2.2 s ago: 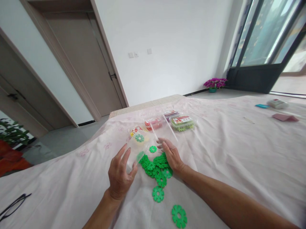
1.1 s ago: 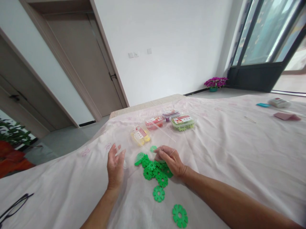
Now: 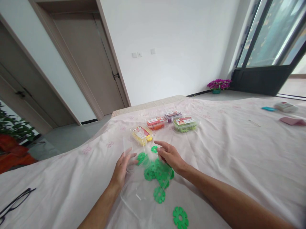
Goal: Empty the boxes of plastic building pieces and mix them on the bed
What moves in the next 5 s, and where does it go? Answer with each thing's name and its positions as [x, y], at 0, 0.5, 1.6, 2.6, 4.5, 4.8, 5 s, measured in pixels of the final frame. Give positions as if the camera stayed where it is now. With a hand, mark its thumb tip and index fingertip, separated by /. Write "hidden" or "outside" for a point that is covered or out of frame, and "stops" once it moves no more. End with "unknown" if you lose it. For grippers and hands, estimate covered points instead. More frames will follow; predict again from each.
clear plastic clamshell box: [142, 169] [144, 170] [154, 158] [134, 159] [115, 155] stops
clear labeled box for yellow pieces: [142, 135] [142, 135] [142, 135] [142, 135] [141, 136] [147, 140] [152, 143]
pile of green plastic pieces: [158, 171] [158, 171] [158, 171] [158, 171] [154, 183] stops
pile of yellow plastic pieces: [143, 137] [143, 137] [143, 137] [143, 137] [141, 137] [147, 142] [151, 146]
left hand: [132, 153]/[131, 149] [129, 154]/[127, 148] [137, 163]/[129, 149] [125, 155]/[122, 149] [141, 170]/[146, 164] [140, 166]/[145, 161] [141, 160]/[140, 151]
right hand: [158, 147]/[154, 143] [156, 163]/[152, 160] [170, 136]/[170, 134] [169, 137]/[165, 140] [149, 132]/[150, 134] unknown

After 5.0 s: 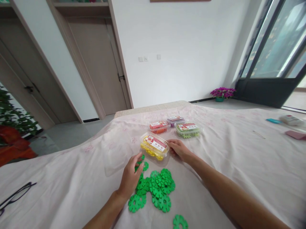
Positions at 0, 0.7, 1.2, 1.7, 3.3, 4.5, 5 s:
clear labeled box for yellow pieces: [155, 146] [159, 159] [166, 164] [166, 163] [161, 154] [160, 148] [159, 150]
pile of yellow plastic pieces: [154, 149] [159, 161] [166, 167] [166, 166] [157, 157] [162, 169] [162, 169]
left hand: [143, 163]/[143, 154] [158, 172]/[145, 144] [167, 178]/[155, 151] [166, 179]/[155, 151] [142, 151]/[144, 147] [141, 149]/[139, 144] [141, 151]/[139, 144]
right hand: [166, 143]/[165, 146] [167, 148]/[164, 147] [158, 147]/[155, 149] [161, 145]/[159, 148] [182, 127]/[179, 131] [182, 128]/[181, 127] [177, 139]/[178, 135]

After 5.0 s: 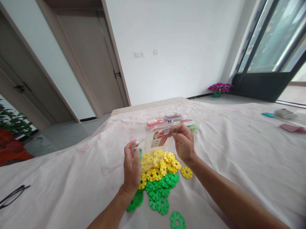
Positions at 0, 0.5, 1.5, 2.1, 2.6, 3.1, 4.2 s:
clear labeled box for yellow pieces: [155, 148] [155, 147] [152, 152] [152, 150] [151, 148] [152, 147] [152, 153]
right hand: [173, 136]/[174, 132] [172, 137]/[174, 136] [166, 144]/[163, 139] [168, 143]/[164, 134] [167, 145]/[164, 130] [164, 150]/[156, 141] [166, 149]/[164, 148]

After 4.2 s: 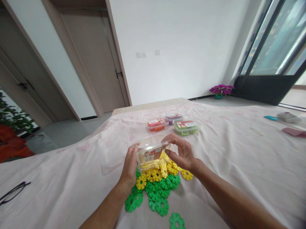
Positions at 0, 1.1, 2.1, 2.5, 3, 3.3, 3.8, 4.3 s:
clear labeled box for yellow pieces: [153, 153] [153, 159] [145, 153] [137, 147] [135, 146] [135, 146] [135, 147] [136, 150]
left hand: [137, 145]/[139, 144] [133, 143]/[136, 142] [127, 139]/[130, 138] [121, 137]/[124, 137] stops
right hand: [167, 150]/[165, 148] [164, 159]/[161, 159] [166, 151]/[157, 142] [167, 150]/[158, 143] [165, 153]/[159, 153] stops

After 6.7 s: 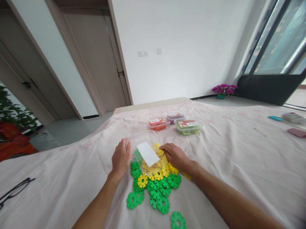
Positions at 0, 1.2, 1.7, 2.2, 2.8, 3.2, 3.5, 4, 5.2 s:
clear labeled box for yellow pieces: [147, 153] [148, 154] [149, 154] [150, 155] [149, 156] [151, 157] [151, 160] [152, 163] [160, 157]
left hand: [130, 142]/[131, 140] [131, 143]/[130, 140] [131, 144]/[130, 140] [133, 146]/[130, 141] [130, 144]/[128, 140] [133, 145]/[131, 137] [131, 144]/[132, 140] [130, 144]/[132, 142] [140, 145]/[141, 147]

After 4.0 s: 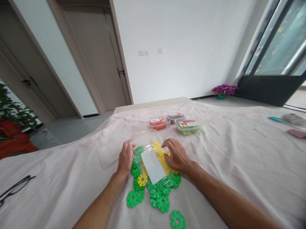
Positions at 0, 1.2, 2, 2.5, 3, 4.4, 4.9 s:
clear labeled box for yellow pieces: [152, 162] [161, 157] [122, 128] [104, 137] [109, 139] stops
pile of green plastic pieces: [157, 190] [157, 190] [157, 190] [157, 190] [157, 190] [158, 185] [155, 169]
pile of yellow plastic pieces: [159, 165] [159, 165] [159, 165] [159, 165] [159, 165] [164, 165] [171, 156]
left hand: [130, 143]/[132, 141] [140, 144]/[141, 146] [109, 133]/[111, 132] [95, 142]/[94, 146] [96, 149]/[90, 149] [165, 213]/[161, 167] [171, 173]/[168, 151]
right hand: [168, 154]/[162, 149] [165, 148]/[162, 147] [170, 144]/[164, 140] [168, 150]/[162, 148] [168, 150]/[162, 149] [165, 143]/[161, 138] [180, 130]/[181, 123]

